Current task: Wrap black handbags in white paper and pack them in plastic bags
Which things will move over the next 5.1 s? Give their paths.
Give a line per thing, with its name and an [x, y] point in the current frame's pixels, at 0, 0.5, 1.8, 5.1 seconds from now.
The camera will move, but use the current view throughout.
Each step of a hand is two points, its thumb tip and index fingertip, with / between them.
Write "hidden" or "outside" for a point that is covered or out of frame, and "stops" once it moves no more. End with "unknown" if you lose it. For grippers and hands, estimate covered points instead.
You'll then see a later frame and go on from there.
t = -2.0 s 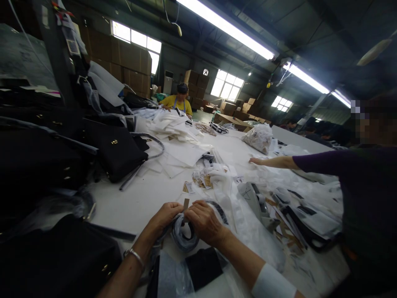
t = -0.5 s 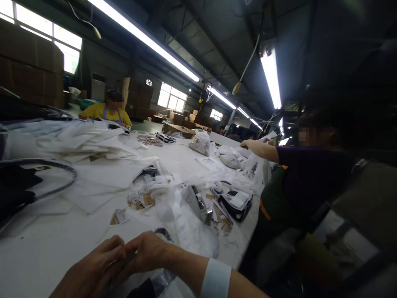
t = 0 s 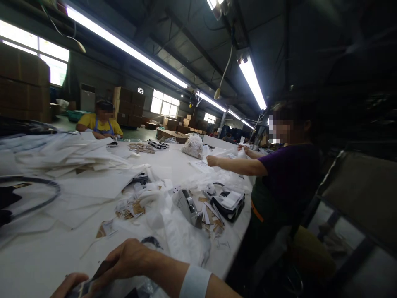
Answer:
coiled plastic-wrapped strap: [84, 288] [83, 290] outside hidden
right hand: [91, 297]/[96, 279] [84, 292]/[94, 280] [87, 286]/[63, 292] [200, 219]/[204, 225]

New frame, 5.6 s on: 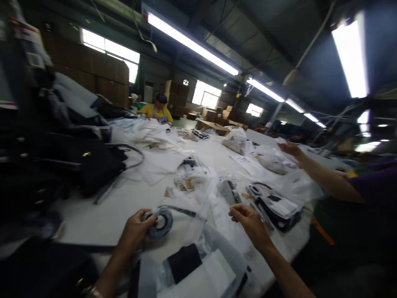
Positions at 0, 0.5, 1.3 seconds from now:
piece of clear tape: [230, 213] [152, 214] [155, 216]
right hand: [228, 211]/[228, 213] [152, 217]/[157, 214] [159, 221]/[160, 219]

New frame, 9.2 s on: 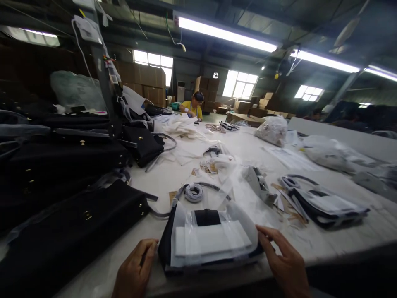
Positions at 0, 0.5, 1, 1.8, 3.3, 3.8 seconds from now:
left hand: [155, 247]/[157, 246] [157, 257]/[159, 239] [168, 265]/[174, 249] [167, 255]/[174, 255] [176, 216]/[173, 227] [177, 216]/[168, 229]
right hand: [259, 235]/[256, 228] [251, 272]/[250, 289] [222, 285]/[211, 287] [247, 255]/[245, 252] [218, 269]/[216, 243] [227, 268]/[226, 255]

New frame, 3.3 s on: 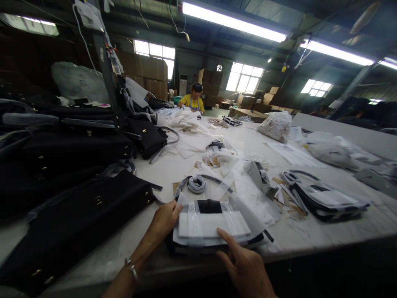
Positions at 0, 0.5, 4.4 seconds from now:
left hand: [180, 205]/[177, 215] [181, 205]/[172, 217] [195, 203]/[197, 193]
right hand: [220, 252]/[217, 230] [228, 252]/[227, 241] unknown

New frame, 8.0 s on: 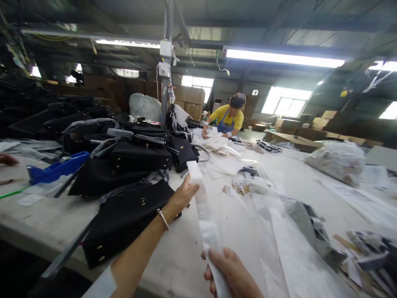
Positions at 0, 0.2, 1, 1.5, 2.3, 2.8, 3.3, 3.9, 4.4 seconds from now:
long white paper strip: [208, 228] [219, 237] [228, 243] [235, 284] [254, 265] [295, 276] [283, 269] stops
black handbag with gold clasp: [130, 217] [128, 221] [182, 228] [209, 231] [182, 216] [187, 221] [186, 219] [191, 241] [191, 242]
left hand: [200, 185]/[198, 179] [178, 209]/[175, 190] unknown
right hand: [210, 249]/[204, 261] [218, 248]/[215, 258] [226, 266]/[224, 265] [223, 268]/[218, 256] [243, 246]/[244, 245] [287, 255]/[292, 259] [213, 237]/[210, 216] [200, 239]/[201, 236] [198, 235]/[194, 239]

